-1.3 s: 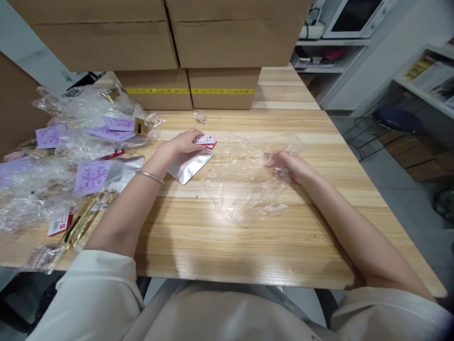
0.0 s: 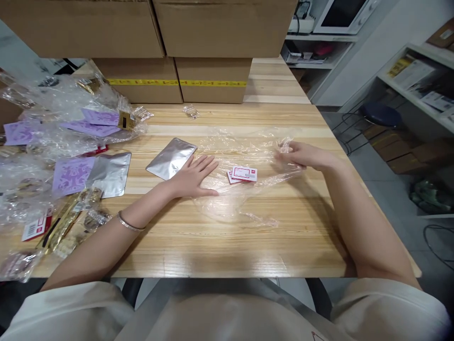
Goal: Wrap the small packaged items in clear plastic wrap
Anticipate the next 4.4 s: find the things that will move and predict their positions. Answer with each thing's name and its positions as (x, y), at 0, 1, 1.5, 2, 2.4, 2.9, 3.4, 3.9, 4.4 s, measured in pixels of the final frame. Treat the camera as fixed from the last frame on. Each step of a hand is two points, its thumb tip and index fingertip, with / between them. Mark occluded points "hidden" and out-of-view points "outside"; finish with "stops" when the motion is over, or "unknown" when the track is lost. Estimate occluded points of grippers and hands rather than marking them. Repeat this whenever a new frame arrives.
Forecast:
red and white packets: (243, 174) (243, 174) (243, 174) (240, 173) (239, 174) (236, 184) (237, 186) (239, 178) (232, 175)
clear plastic wrap sheet: (243, 173) (243, 166) (242, 156) (242, 157) (242, 157) (239, 164) stops
left hand: (219, 195)/(220, 162) (208, 167)/(207, 177) (203, 160)/(200, 158) (228, 184)/(233, 173) (229, 186)/(233, 168) (229, 194)/(230, 180) (230, 194)/(234, 182) (224, 178)/(225, 171) (218, 175)/(220, 169)
right hand: (273, 157)/(275, 153) (272, 171)/(273, 170) (277, 156)/(281, 152) (247, 181)/(244, 167) (250, 182)/(245, 170) (245, 193)/(244, 176) (246, 195)/(244, 180) (251, 182)/(252, 176) (268, 167)/(271, 163)

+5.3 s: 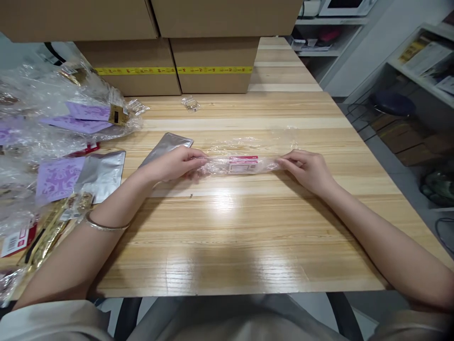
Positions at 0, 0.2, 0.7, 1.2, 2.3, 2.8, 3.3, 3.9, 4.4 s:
clear plastic wrap sheet: (243, 158) (242, 157) (242, 157) (245, 165) (243, 162) (243, 161) (256, 162) (236, 162) (233, 159)
left hand: (208, 161)/(204, 172) (206, 159)/(202, 162) (211, 159)/(216, 159) (220, 170)/(223, 157) (220, 182)/(215, 179) (220, 168)/(218, 165) (250, 188)/(249, 163) (246, 183)/(249, 168) (253, 201)/(274, 195)
right hand: (277, 160)/(275, 165) (280, 156)/(286, 154) (277, 165)/(271, 166) (276, 167)/(280, 143) (250, 187)/(247, 154) (241, 171)/(233, 160) (250, 183)/(257, 184) (251, 169)/(236, 159) (239, 180)/(229, 165)

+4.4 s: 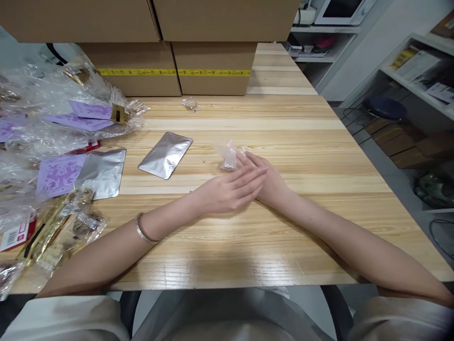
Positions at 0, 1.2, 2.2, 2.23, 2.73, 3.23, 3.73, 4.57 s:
red and white packets: (233, 161) (235, 160) (237, 159) (236, 160) (262, 81) stops
clear plastic wrap sheet: (231, 157) (236, 160) (237, 155) (236, 155) (259, 76) (259, 77) stops
purple patterned packets: (85, 116) (85, 116) (85, 116) (85, 116) (85, 116) (85, 116) (89, 114) (120, 121)
crumpled plastic wrap bunch: (55, 134) (55, 134) (55, 134) (55, 134) (55, 134) (55, 134) (54, 135) (64, 135)
left hand: (250, 197)/(270, 191) (220, 164)/(228, 158) (236, 169)/(230, 161) (235, 167)/(230, 160) (227, 162)/(232, 162) (203, 145)/(207, 142) (142, 125)/(128, 119) (103, 113)/(75, 110)
right hand: (237, 178)/(228, 164) (240, 171)/(234, 156) (241, 177)/(234, 168) (241, 175)/(235, 168) (263, 80)/(264, 88) (258, 93)/(269, 87) (255, 104)/(267, 98) (249, 115)/(259, 109)

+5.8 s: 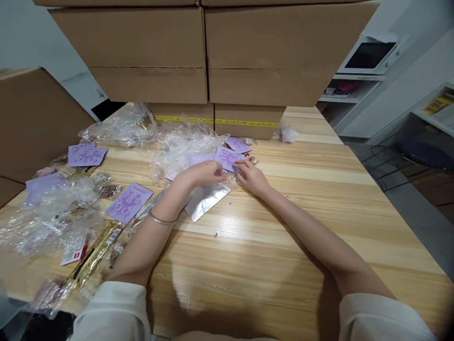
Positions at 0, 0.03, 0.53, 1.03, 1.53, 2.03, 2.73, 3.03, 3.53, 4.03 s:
clear plastic wrap sheet: (202, 156) (203, 157) (225, 157) (248, 157) (261, 149) (300, 153) (275, 201) (279, 223) (284, 237) (272, 246)
purple patterned packets: (226, 159) (226, 159) (259, 168) stops
left hand: (223, 178)/(220, 175) (225, 185)/(221, 180) (219, 142)/(224, 143) (256, 158)/(261, 156) (221, 136)/(220, 126) (245, 155)/(247, 156) (264, 185)/(258, 196) (253, 210)/(246, 208) (257, 206)/(239, 215) (226, 204)/(220, 200)
right hand: (236, 173)/(231, 166) (238, 170)/(231, 166) (235, 185)/(232, 157) (243, 162)/(240, 145) (274, 135)/(263, 144) (311, 125)/(299, 139) (326, 165)/(325, 156) (328, 183)/(317, 182) (289, 229)/(276, 195) (266, 218)/(265, 194)

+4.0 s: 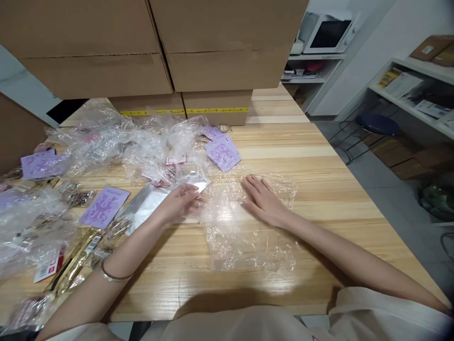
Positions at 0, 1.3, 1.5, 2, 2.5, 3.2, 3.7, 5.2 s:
clear plastic wrap sheet: (248, 223) (228, 228) (227, 227) (217, 230) (222, 226) (229, 220) (229, 210) (234, 194)
purple patterned packets: (223, 152) (221, 151) (227, 138) (224, 202) (224, 208) (228, 206) (228, 206) (233, 205)
left hand: (203, 193)/(198, 190) (180, 205)/(179, 195) (179, 205)/(179, 197) (168, 196)/(166, 196) unknown
right hand: (242, 200)/(240, 178) (221, 155)/(230, 144) (232, 139)/(241, 131) (229, 198)/(235, 198) (229, 197)/(229, 195) (280, 228)/(271, 232) (267, 217)/(260, 202) (238, 210)/(227, 183)

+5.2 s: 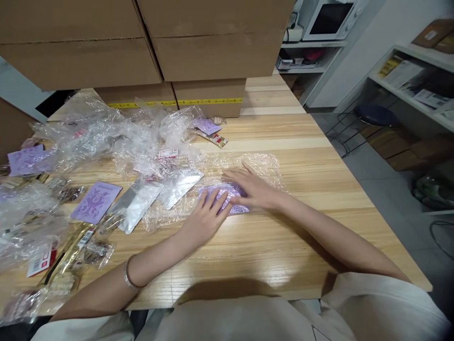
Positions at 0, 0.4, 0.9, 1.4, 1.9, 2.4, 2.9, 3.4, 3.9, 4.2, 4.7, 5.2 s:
clear plastic wrap sheet: (227, 188) (230, 188) (228, 185) (232, 183) (232, 192) (234, 196) (238, 195) (240, 198) (242, 196) (247, 195) (263, 195) (248, 191)
purple patterned packets: (226, 198) (228, 197) (228, 195) (234, 186) (233, 192) (234, 195) (240, 195) (241, 198) (238, 197) (244, 196) stops
left hand: (221, 216)/(233, 203) (213, 213)/(222, 191) (170, 209)/(191, 194) (164, 195)/(172, 197) (163, 184)/(162, 195) (178, 206)/(182, 187) (174, 200)/(184, 193) (182, 198)/(188, 185) (210, 224)/(204, 212) (236, 223)/(226, 204) (258, 225)/(252, 196) (255, 221)/(252, 196)
right hand: (230, 203)/(220, 176) (243, 217)/(234, 187) (264, 199)/(253, 179) (284, 183)/(272, 186) (279, 185)/(279, 181) (283, 197)/(272, 183) (280, 191)/(274, 198) (277, 185)/(276, 179) (241, 226)/(231, 203) (240, 226)/(231, 203) (260, 222)/(271, 223) (258, 202)/(263, 171)

